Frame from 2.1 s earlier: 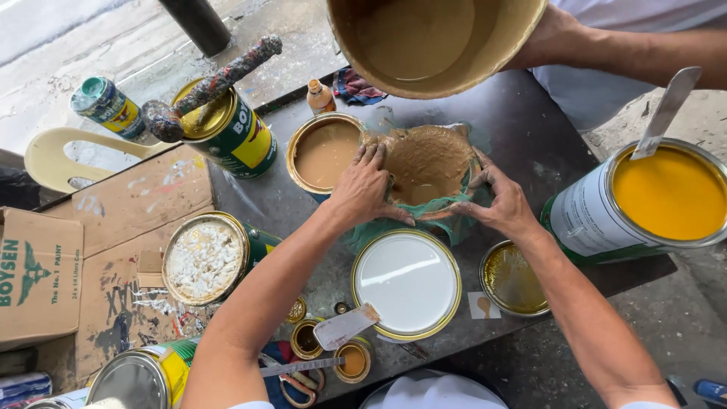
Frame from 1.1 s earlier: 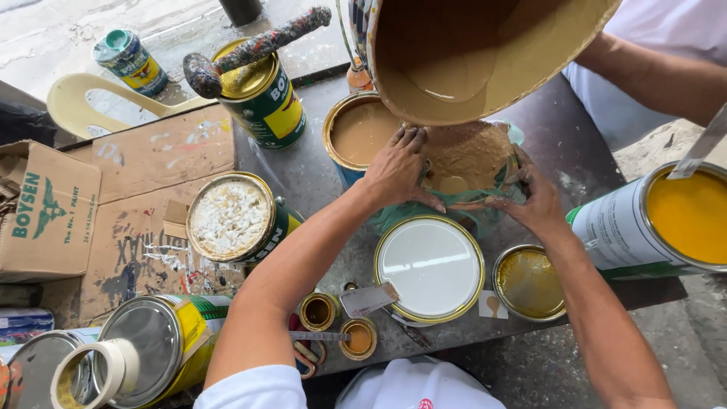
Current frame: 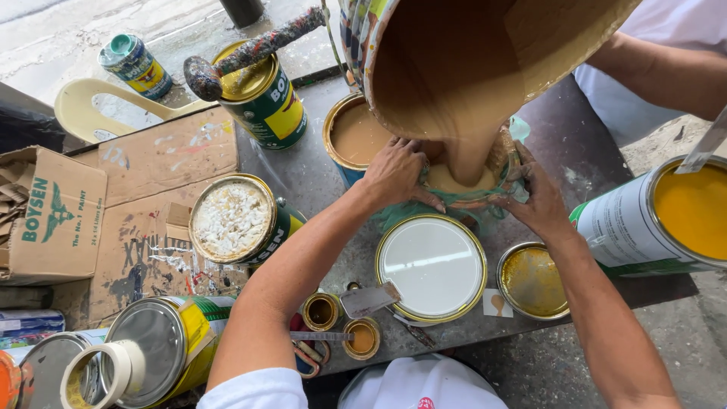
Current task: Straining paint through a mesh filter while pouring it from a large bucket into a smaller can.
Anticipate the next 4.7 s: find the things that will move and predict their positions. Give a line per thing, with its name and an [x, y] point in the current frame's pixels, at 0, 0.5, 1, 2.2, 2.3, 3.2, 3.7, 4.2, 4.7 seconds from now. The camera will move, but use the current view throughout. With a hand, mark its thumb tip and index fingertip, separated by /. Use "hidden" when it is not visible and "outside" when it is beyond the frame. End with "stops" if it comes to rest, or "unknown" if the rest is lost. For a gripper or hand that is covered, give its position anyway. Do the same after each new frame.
left hand: [440, 212]/[420, 167] [441, 212]/[419, 166] [443, 212]/[419, 165] [439, 214]/[417, 171] [439, 213]/[417, 170] [440, 218]/[407, 173] [438, 216]/[405, 173] stops

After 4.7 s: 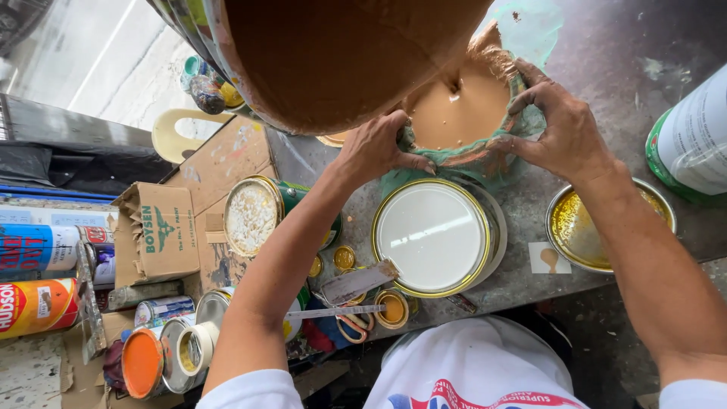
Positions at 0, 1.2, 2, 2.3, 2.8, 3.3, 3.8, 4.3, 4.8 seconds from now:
left hand: [432, 170]/[393, 136] [433, 168]/[400, 134] [433, 171]/[401, 130] [434, 171]/[414, 88] [431, 171]/[412, 88] [430, 168]/[405, 108] [432, 173]/[408, 89] [433, 173]/[410, 89] [435, 177]/[399, 115]

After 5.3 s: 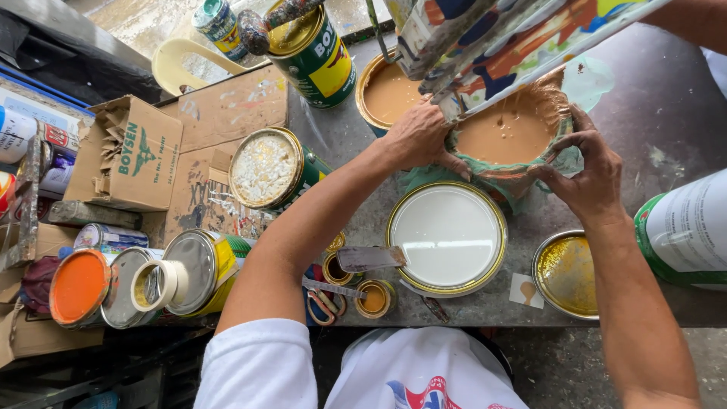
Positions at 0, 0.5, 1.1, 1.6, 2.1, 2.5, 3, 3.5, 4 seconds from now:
left hand: [467, 183]/[450, 122] [468, 183]/[450, 126] [469, 181]/[455, 115] [473, 185]/[474, 108] [473, 183]/[470, 99] [473, 183]/[456, 127] stops

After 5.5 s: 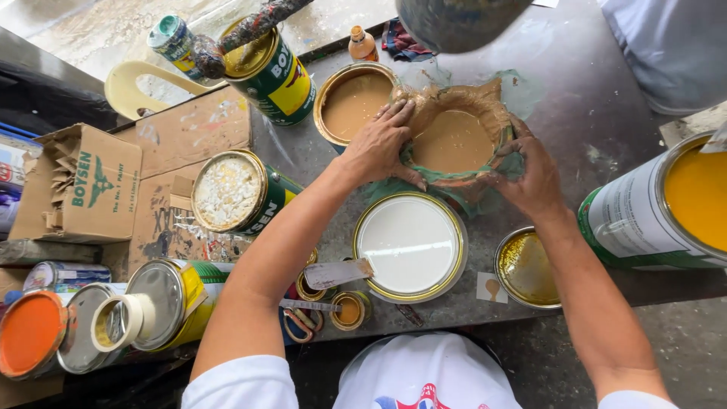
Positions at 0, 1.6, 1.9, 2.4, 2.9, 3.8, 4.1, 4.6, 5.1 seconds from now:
green mesh paint filter: [457, 137] [468, 144] [465, 148] [471, 151] [471, 147] [469, 147] [468, 152] stops
right hand: [475, 164]/[503, 143] [433, 161]/[440, 133] [496, 185]/[521, 159] [504, 183]/[529, 164] [500, 187]/[524, 165] [505, 189]/[528, 160] [501, 190]/[527, 162] stops

